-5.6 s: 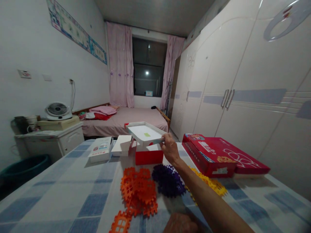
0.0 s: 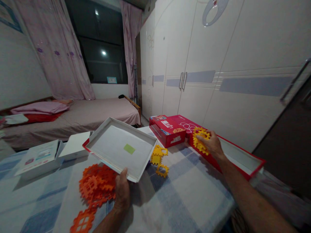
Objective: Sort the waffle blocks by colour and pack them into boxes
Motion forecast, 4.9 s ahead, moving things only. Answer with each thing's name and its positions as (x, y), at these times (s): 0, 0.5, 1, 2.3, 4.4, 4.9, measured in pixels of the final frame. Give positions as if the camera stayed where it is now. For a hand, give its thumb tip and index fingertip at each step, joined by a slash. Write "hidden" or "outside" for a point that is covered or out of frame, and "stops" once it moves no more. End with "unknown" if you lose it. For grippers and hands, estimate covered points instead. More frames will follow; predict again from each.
large printed box lid with white inside: hidden hidden (115, 148) (123, 148) stops
bunch of yellow waffle blocks: (201, 140) (217, 147) stops
bunch of yellow waffle blocks: (158, 153) (158, 153) (151, 155) (218, 138) hidden hidden
bunch of yellow waffle blocks: (162, 170) (162, 170) (162, 170) (162, 170) (165, 189) (163, 197)
right hand: (197, 135)/(204, 132) (192, 135)/(193, 130) (150, 155)/(146, 150) (217, 126)/(219, 129) (170, 187)/(167, 185) (168, 197)/(164, 190)

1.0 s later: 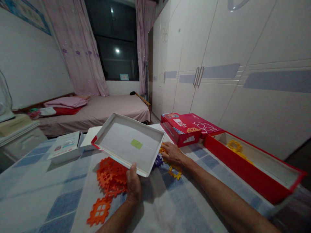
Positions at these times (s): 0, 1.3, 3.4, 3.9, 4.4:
large printed box lid with white inside: (129, 142) (136, 143) (137, 143) stops
bunch of yellow waffle blocks: (163, 153) (240, 142) hidden hidden hidden
bunch of yellow waffle blocks: (175, 172) (175, 172) (180, 190) (177, 198) (226, 151)
right hand: (162, 153)/(158, 147) (241, 127)/(243, 131) (184, 189)/(181, 186) (182, 198)/(178, 190) (227, 153)/(227, 149)

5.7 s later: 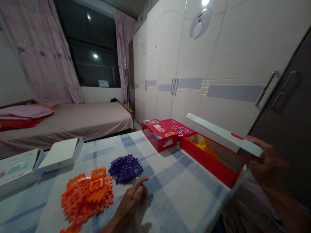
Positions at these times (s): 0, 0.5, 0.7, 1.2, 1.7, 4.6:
large printed box lid with white inside: (224, 135) (219, 145) (216, 147) (174, 148) stops
small white box base: (61, 164) (61, 164) (61, 164) (61, 164) (61, 164) (162, 168)
small white box lid: (61, 152) (61, 152) (61, 152) (61, 152) (61, 152) (66, 163)
left hand: (142, 183)/(149, 180) (142, 185)/(149, 180) (141, 185)/(148, 178) (141, 187)/(148, 178) (142, 178)/(146, 173) (74, 173)/(61, 170)
right hand: (250, 153)/(249, 140) (235, 164)/(226, 154) (228, 169)/(224, 157) (235, 165)/(232, 158) (190, 161)/(188, 153) (174, 156)/(170, 150)

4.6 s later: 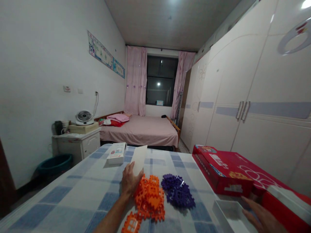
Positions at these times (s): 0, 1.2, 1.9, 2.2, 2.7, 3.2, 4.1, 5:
small white box base: (234, 219) (242, 229) stops
large bunch of purple waffle blocks: (178, 191) (173, 184) (180, 187) (177, 188) (185, 191) (240, 203) (234, 222) (239, 228)
pair of purple waffle blocks: hidden hidden hidden hidden hidden (194, 218) (194, 218) (184, 210)
right hand: (246, 212)/(236, 199) (167, 189)/(171, 175) (179, 185)/(178, 179) (177, 188)/(177, 180) (185, 184)/(183, 178) (243, 196)/(243, 190) (232, 220)/(226, 221) (186, 219)/(182, 204)

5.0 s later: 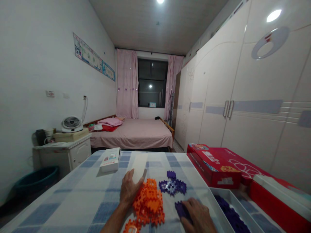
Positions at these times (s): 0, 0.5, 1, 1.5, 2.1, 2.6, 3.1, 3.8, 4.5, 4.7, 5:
pair of purple waffle blocks: (183, 210) (197, 219) (192, 216) (186, 213) (245, 228) hidden hidden hidden hidden hidden hidden
small bunch of purple waffle blocks: (173, 186) (173, 186) (173, 186) (173, 186) (173, 186) (169, 185) (169, 184) (170, 185) (170, 184) (169, 183) (181, 177)
right hand: (185, 219)/(180, 204) (204, 227)/(196, 213) unknown

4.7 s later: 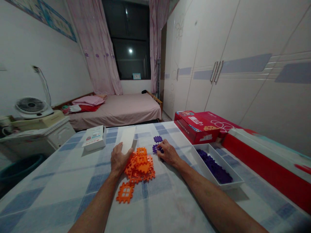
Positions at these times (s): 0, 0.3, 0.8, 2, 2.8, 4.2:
small white box lid: (127, 138) (128, 139) (128, 138) (128, 140) (128, 139) (180, 145)
small bunch of purple waffle blocks: (157, 149) (165, 142) (207, 149) hidden hidden hidden
purple window waffle block: hidden (165, 158) (165, 158) (162, 144) (158, 142) hidden
left hand: (131, 149)/(122, 143) (132, 148)/(123, 143) (132, 149)/(123, 143) (132, 149)/(124, 143) (132, 148)/(123, 143) (177, 164)/(172, 147)
right hand: (159, 150)/(157, 148) (166, 143)/(164, 142) (212, 150)/(210, 149) (159, 147)/(160, 141) (157, 147)/(158, 140) (176, 156)/(176, 137)

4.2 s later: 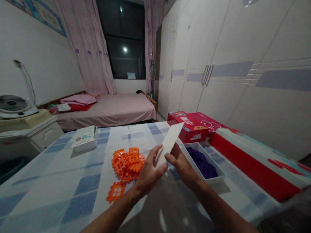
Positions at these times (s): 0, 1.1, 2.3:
small white box lid: (169, 144) (199, 158) (162, 132)
left hand: (166, 162)/(162, 146) (179, 163)/(183, 161) (97, 140)/(89, 136)
right hand: (165, 154)/(166, 136) (196, 166)/(202, 153) (163, 140)/(164, 131)

